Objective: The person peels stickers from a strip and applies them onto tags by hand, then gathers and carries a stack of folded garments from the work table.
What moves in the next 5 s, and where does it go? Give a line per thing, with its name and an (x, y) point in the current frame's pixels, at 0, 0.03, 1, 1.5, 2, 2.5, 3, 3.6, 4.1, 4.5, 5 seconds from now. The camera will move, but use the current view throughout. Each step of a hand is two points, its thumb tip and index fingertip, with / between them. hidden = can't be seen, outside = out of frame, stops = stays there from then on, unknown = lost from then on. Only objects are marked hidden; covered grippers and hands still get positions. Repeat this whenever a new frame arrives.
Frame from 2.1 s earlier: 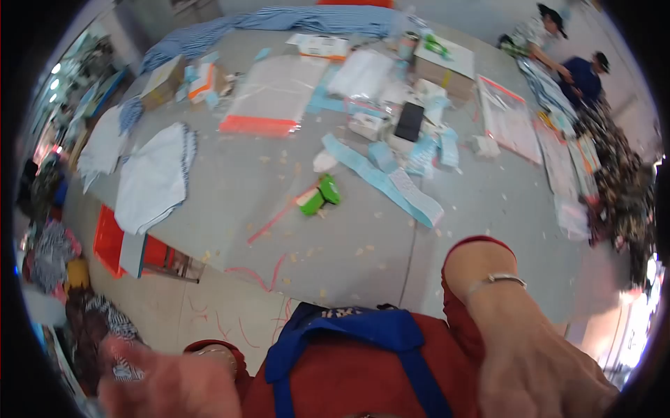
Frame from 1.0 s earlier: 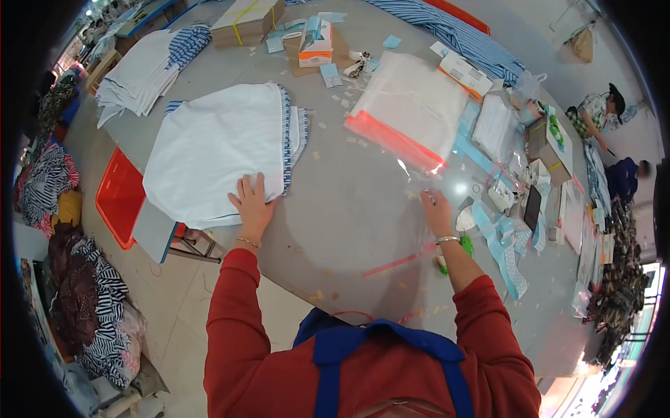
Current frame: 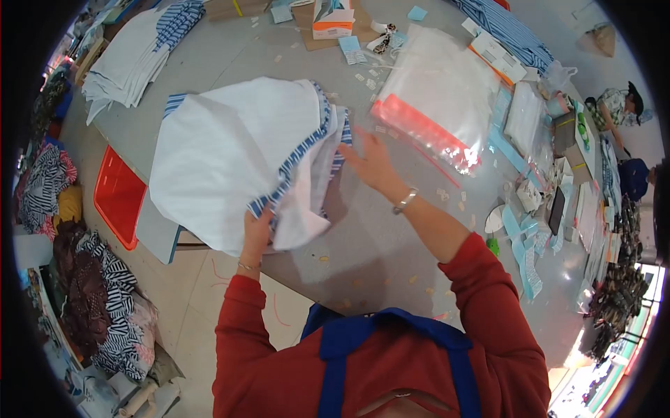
stack of white garments with blue striped trim: (243, 162) (246, 166) (334, 210) (348, 225) (338, 222) (365, 225) stops
blue strip of white stickers: (521, 251) (521, 251) (521, 251) (521, 251) (517, 249) (516, 237) (532, 288) (492, 333) (419, 245) (448, 241) (454, 242)
green tagging gun: (492, 247) (492, 247) (492, 247) (492, 247) (492, 247) (492, 247) (500, 274) (558, 323) (501, 259) (529, 278) (521, 278)
left hand: (270, 203)/(272, 203) (275, 209)/(276, 211) (352, 228)/(350, 198) (395, 217)/(401, 203) (386, 206)/(388, 199) (464, 275)/(478, 258) (479, 296)/(492, 281) (494, 342)/(500, 324) (462, 236)/(460, 224) (474, 244)/(473, 238) (474, 254)/(470, 240)
right hand: (339, 151)/(359, 126) (332, 149)/(357, 124) (398, 259)/(391, 246) (413, 279)/(420, 257) (524, 282)/(537, 284) (525, 288)/(536, 281) (552, 316)/(560, 310) (533, 352)/(542, 339) (484, 276)/(488, 270) (514, 271)/(518, 263) (485, 221)/(491, 210)

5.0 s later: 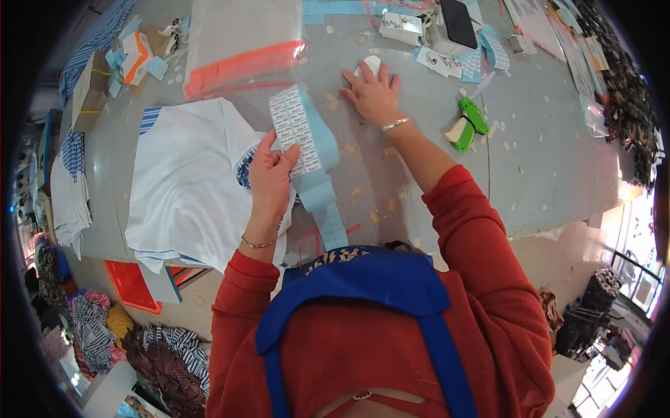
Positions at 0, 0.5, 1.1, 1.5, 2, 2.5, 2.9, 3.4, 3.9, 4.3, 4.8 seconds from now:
blue strip of white stickers: (304, 141) (327, 148) (344, 155) (355, 157) (338, 154) (337, 149) (339, 151) (340, 154) (339, 156) (353, 157) (357, 152)
stack of white oval tags: (368, 68) (398, 128) (407, 149) stops
white oval tag: hidden hidden hidden hidden hidden hidden hidden hidden (416, 148) (454, 195) (468, 201)
left hand: (294, 144)/(292, 132) (333, 152)/(332, 150) (361, 180)/(362, 179) (361, 186)/(360, 190) (343, 176)/(344, 178) (341, 171)/(343, 174) (345, 176)/(345, 178) (344, 180)/(345, 181) (345, 181)/(346, 182) (363, 179)/(361, 181) (371, 181)/(369, 184)
right hand: (345, 91)/(347, 76) (386, 156)/(384, 137) (381, 208)/(380, 201) (378, 219)/(379, 215) (404, 150)/(402, 153) (399, 152)/(408, 138) (400, 156)/(413, 125) (400, 154)/(411, 125) (408, 151)/(421, 133) (454, 173)/(463, 160) (383, 206)/(382, 197)

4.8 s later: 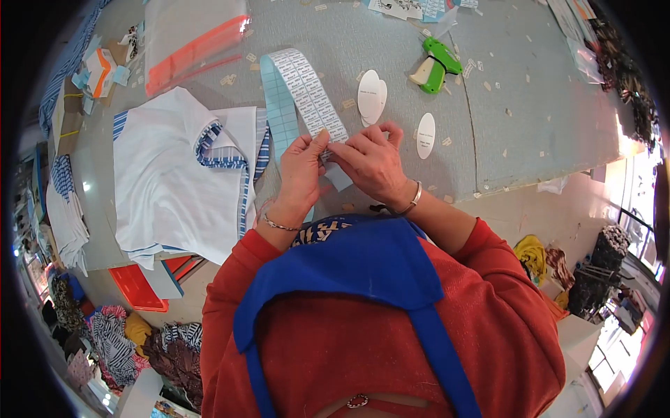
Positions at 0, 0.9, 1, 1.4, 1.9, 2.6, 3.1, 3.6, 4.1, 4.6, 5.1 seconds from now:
blue strip of white stickers: (306, 108) (305, 106) (306, 107) (306, 109) (307, 111) (306, 111) (307, 113) (319, 113) (325, 113) (338, 115) (331, 116)
pair of white oval tags: hidden hidden hidden hidden hidden hidden (393, 110) (411, 129) stops
left hand: (324, 134)/(323, 139) (325, 133)/(326, 143) (326, 133)/(327, 144) (319, 134)/(321, 139) (318, 138)/(318, 145) (318, 141)/(319, 147) (321, 145)/(321, 151) (332, 146)/(332, 151) (338, 145)/(338, 150) (341, 151)/(345, 152) (331, 149)/(331, 153)
right hand: (340, 159)/(334, 149) (342, 157)/(341, 152) (343, 158)/(340, 154) (364, 127)/(363, 124) (370, 104)/(374, 104) (372, 105)/(374, 67) (395, 101)/(401, 90) (414, 124)/(427, 129) (374, 157)/(375, 147) (361, 173)/(361, 166) (369, 113)/(374, 111)

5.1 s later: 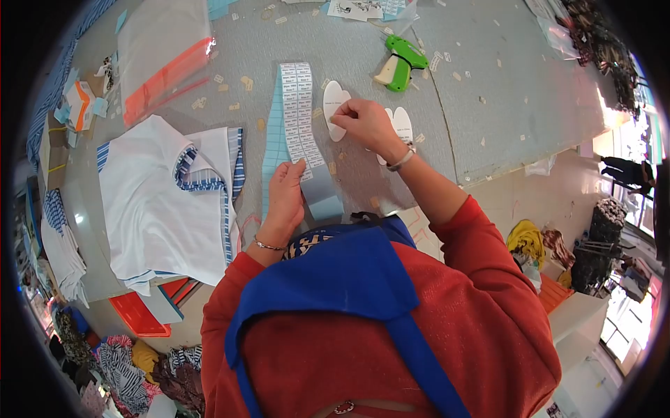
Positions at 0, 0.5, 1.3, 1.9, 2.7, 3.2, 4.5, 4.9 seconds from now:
white oval tag: hidden hidden (364, 117) (408, 139) (398, 126) stops
right hand: (335, 120)/(341, 117) (341, 116)/(339, 93) (371, 107)/(372, 101) (408, 124)/(413, 116) (335, 174)/(333, 168) (378, 158)/(377, 159) (339, 175)/(337, 165) (322, 175)/(318, 165)

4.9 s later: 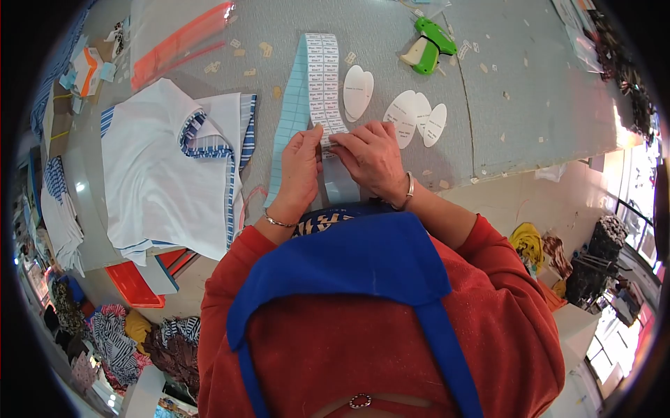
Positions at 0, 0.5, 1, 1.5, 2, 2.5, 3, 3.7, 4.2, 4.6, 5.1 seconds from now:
blue strip of white stickers: (319, 99) (307, 102) (304, 103) (304, 102) (304, 101) (303, 102) (303, 101) (307, 101) (306, 100) (300, 102) (300, 104)
white oval tag: hidden hidden hidden hidden hidden hidden (357, 88) (404, 120) stops
left hand: (318, 129)/(320, 134) (311, 129)/(311, 134) (307, 132)/(309, 137) (308, 133)/(310, 137) (308, 134)/(310, 138) (308, 134)/(311, 139) (308, 134)/(310, 139) (312, 128)/(312, 133) (314, 131)/(312, 136) (305, 130)/(303, 135) (306, 131)/(304, 135)
right hand: (339, 150)/(337, 139) (343, 139)/(344, 133) (357, 101)/(360, 99) (357, 84)/(364, 61) (356, 102)/(359, 99) (358, 96)/(355, 60) (356, 86)/(366, 64) (408, 101)/(425, 85) (341, 160)/(336, 152) (347, 133)/(347, 128) (355, 104)/(359, 100)

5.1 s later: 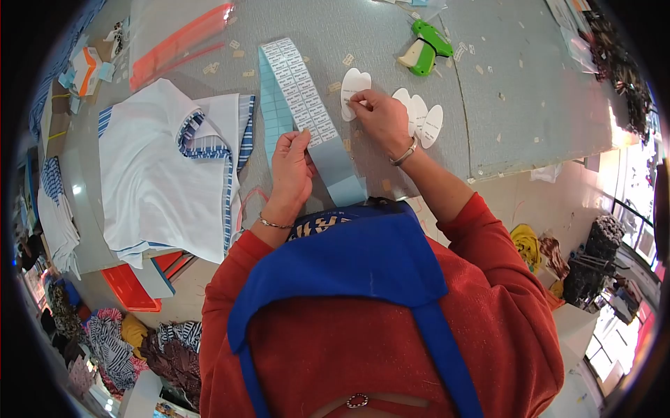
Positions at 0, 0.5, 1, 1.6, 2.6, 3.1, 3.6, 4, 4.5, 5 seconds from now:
white oval tag: hidden hidden hidden hidden hidden (350, 90) (420, 115) stops
right hand: (353, 105)/(357, 101) (344, 138)/(342, 126) (343, 155)/(343, 150) (411, 133)/(415, 131) (353, 102)/(351, 68) (350, 100)/(351, 69) (420, 113)/(428, 87) (344, 137)/(340, 126) (338, 145)/(332, 138) (346, 122)/(346, 119)

